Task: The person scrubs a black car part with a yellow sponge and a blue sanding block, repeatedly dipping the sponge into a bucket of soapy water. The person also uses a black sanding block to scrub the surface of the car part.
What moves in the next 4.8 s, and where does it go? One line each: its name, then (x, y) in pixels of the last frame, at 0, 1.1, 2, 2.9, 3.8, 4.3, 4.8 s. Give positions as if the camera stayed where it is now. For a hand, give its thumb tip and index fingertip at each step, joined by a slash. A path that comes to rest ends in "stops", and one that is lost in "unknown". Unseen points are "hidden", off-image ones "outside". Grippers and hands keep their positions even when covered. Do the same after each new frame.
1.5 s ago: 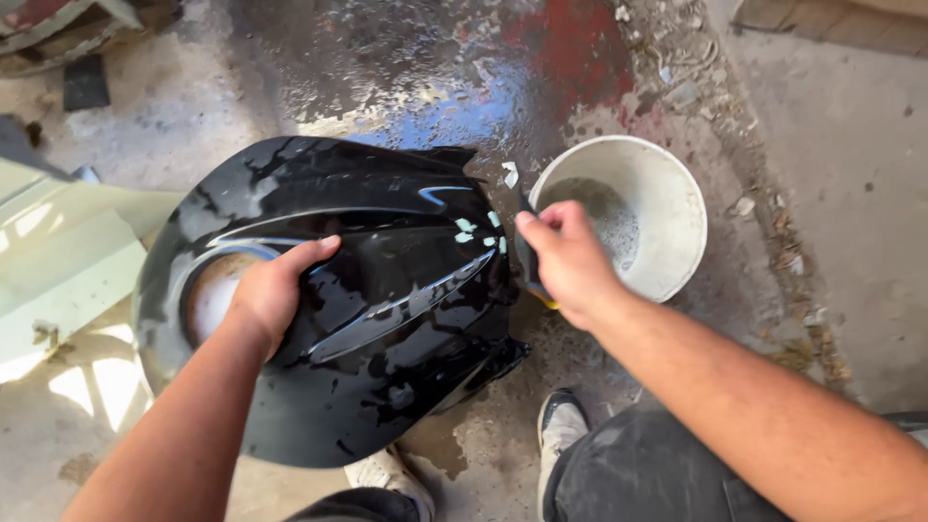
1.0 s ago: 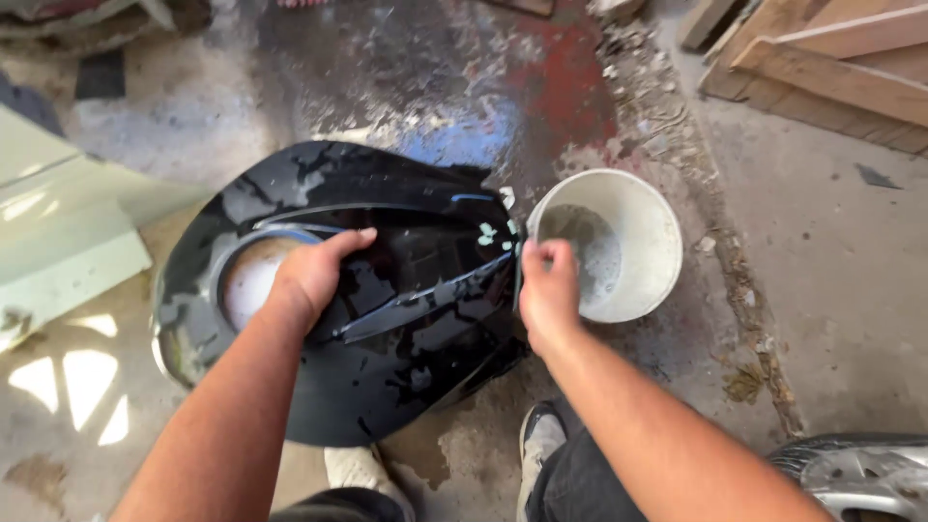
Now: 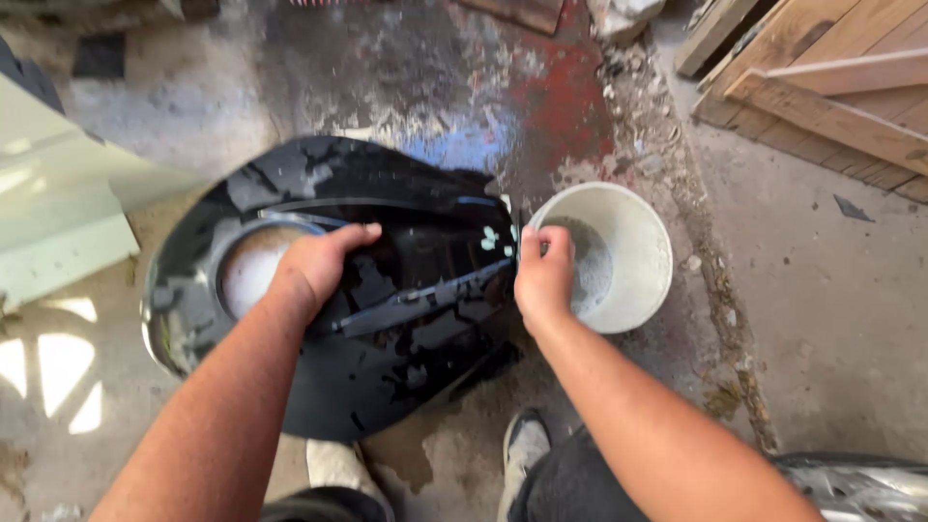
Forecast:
glossy black tank cover: (341, 287) (339, 286) (341, 282) (346, 285) (361, 285) stops
black, blue and yellow sanding block: (519, 249) (525, 254) (527, 251) (565, 241) (533, 282) (540, 286) (539, 287)
right hand: (526, 230)/(533, 241) (532, 235)/(538, 245) (535, 233)/(538, 238) (543, 214)/(564, 208) (515, 246)/(517, 243) (514, 276)/(517, 247) (510, 273)/(514, 253)

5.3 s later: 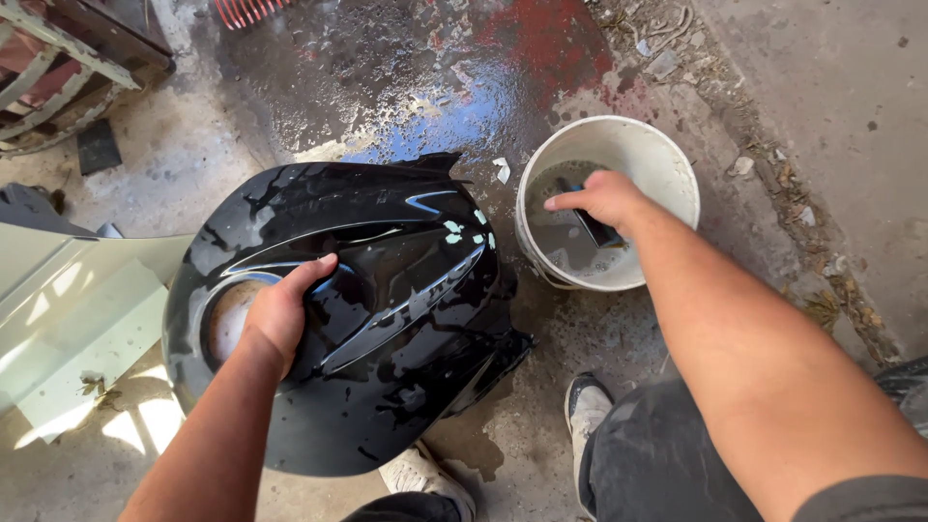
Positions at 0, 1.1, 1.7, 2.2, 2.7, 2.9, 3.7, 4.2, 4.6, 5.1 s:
glossy black tank cover: (342, 315) (318, 323) (305, 334) (307, 330) (307, 326) (308, 328) (310, 336) (315, 321) (318, 320) (323, 320)
black, blue and yellow sanding block: (592, 218) (489, 219) (488, 221) (484, 227) (501, 220) (501, 212) (491, 225) (494, 238) (490, 216) (491, 222)
left hand: (354, 256)/(332, 288) (338, 257)/(324, 277) (327, 273)/(321, 283) (326, 273)/(321, 284) (323, 269)/(322, 281) (328, 270)/(326, 281) (328, 277)/(326, 283) (330, 269)/(325, 275) (342, 264)/(330, 281) (343, 260)/(331, 279)
right hand: (541, 217)/(576, 203) (485, 223)/(508, 201) (481, 209)/(483, 188) (466, 208)/(470, 188) (488, 192)/(479, 178) (488, 186)/(474, 178) (475, 198)/(478, 193) (479, 192)/(483, 186) (488, 193)/(484, 190) (487, 203)/(485, 202)

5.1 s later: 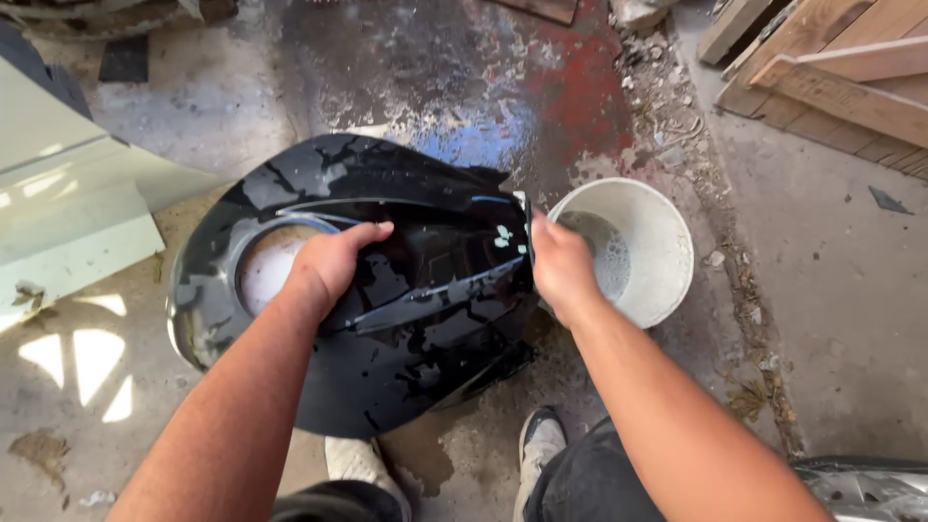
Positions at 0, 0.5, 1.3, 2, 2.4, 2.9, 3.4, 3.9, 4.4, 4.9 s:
glossy black tank cover: (357, 284) (354, 285) (385, 282) (383, 287) (387, 283) (376, 279) (364, 281) stops
black, blue and yellow sanding block: (531, 239) (530, 242) (604, 277) (561, 279) (554, 271) (564, 242) (601, 243) (536, 220) (536, 203) (532, 199)
left hand: (402, 233)/(367, 250) (400, 234)/(363, 252) (407, 230)/(369, 260) (359, 232)/(360, 258) (365, 230)/(365, 254) (409, 233)/(367, 260) stops
right hand: (536, 221)/(527, 221) (538, 235)/(529, 227) (619, 222)/(588, 233) (585, 302)/(526, 236) (573, 299)/(527, 228) (552, 258)/(580, 225) (579, 250)/(610, 217) (514, 236)/(546, 198) (510, 224)/(545, 184) (504, 220)/(540, 180)

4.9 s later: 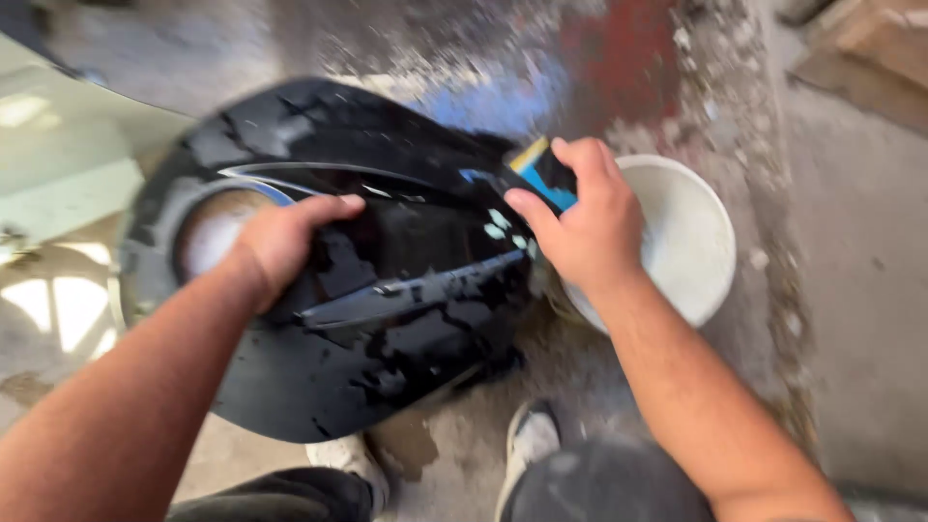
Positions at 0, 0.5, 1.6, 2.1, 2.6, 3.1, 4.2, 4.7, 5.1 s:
glossy black tank cover: (322, 258) (318, 264) (314, 257) (330, 261) (335, 258) (335, 255) (335, 267) (378, 249) (400, 275)
black, blue and yellow sanding block: (544, 177) (558, 178) (541, 182) (524, 168) (520, 173) (591, 228) (537, 177) (550, 179) (557, 179)
left hand: (385, 211)/(342, 227) (380, 211)/(344, 222) (340, 200)/(344, 223) (337, 205)/(349, 217) (342, 203)/(345, 225) (387, 208)/(347, 222) (369, 212)/(332, 222) (366, 208)/(350, 202) (379, 240)/(381, 211)
right hand: (507, 200)/(556, 154) (520, 199)/(570, 155) (525, 203)/(564, 159) (508, 191)/(530, 131) (506, 194)/(546, 149) (577, 244)/(614, 211) (517, 211)/(556, 153) (531, 239)/(526, 215) (531, 199)/(557, 154)

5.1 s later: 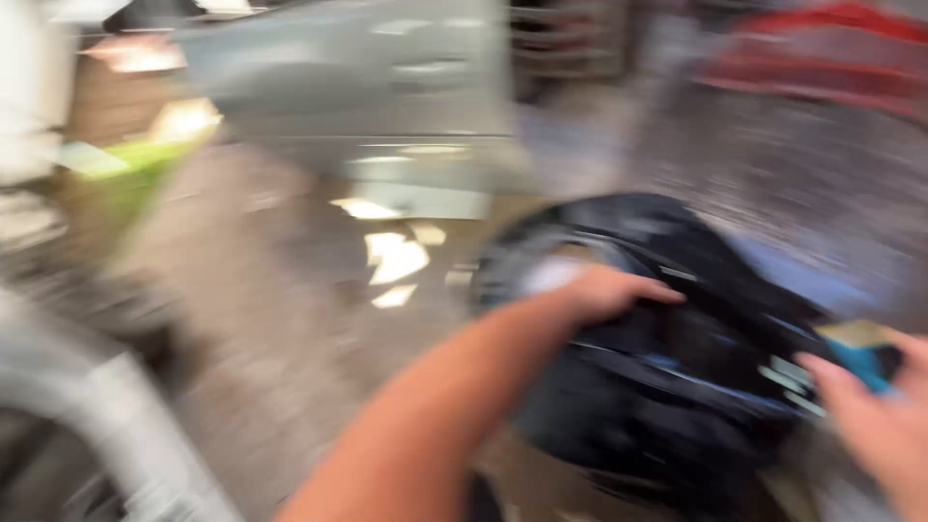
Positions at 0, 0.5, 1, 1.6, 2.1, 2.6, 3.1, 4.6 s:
glossy black tank cover: (652, 352) (603, 316) stops
black, blue and yellow sanding block: (861, 360) (865, 372) (856, 391) (852, 386) (863, 362) (847, 350) (851, 367) (844, 346)
left hand: (656, 317)/(662, 298) (677, 301)/(629, 292) stops
right hand: (816, 362)/(875, 337) (815, 376)/(907, 365) (808, 393)/(895, 377) (807, 391)/(893, 373) (811, 370)/(901, 352) (800, 355)/(890, 338) (803, 373)/(885, 358) (797, 350)/(879, 333)

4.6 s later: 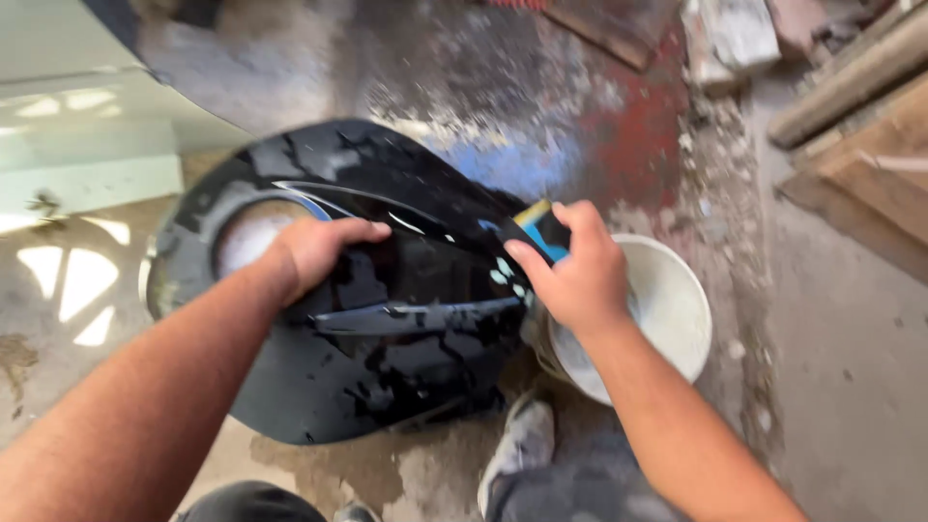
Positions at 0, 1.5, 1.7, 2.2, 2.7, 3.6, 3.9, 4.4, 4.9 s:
black, blue and yellow sanding block: (538, 233) (551, 234) (549, 235) (552, 259) (550, 251) (619, 313) (611, 294) (595, 250) (539, 232)
right hand: (510, 249)/(556, 215) (514, 255)/(566, 219) (515, 255)/(565, 220) (522, 278)/(570, 243) (515, 274)/(565, 238) (597, 303)/(614, 292) (556, 325)/(562, 300) (565, 259)/(616, 223) (516, 252)/(568, 211)

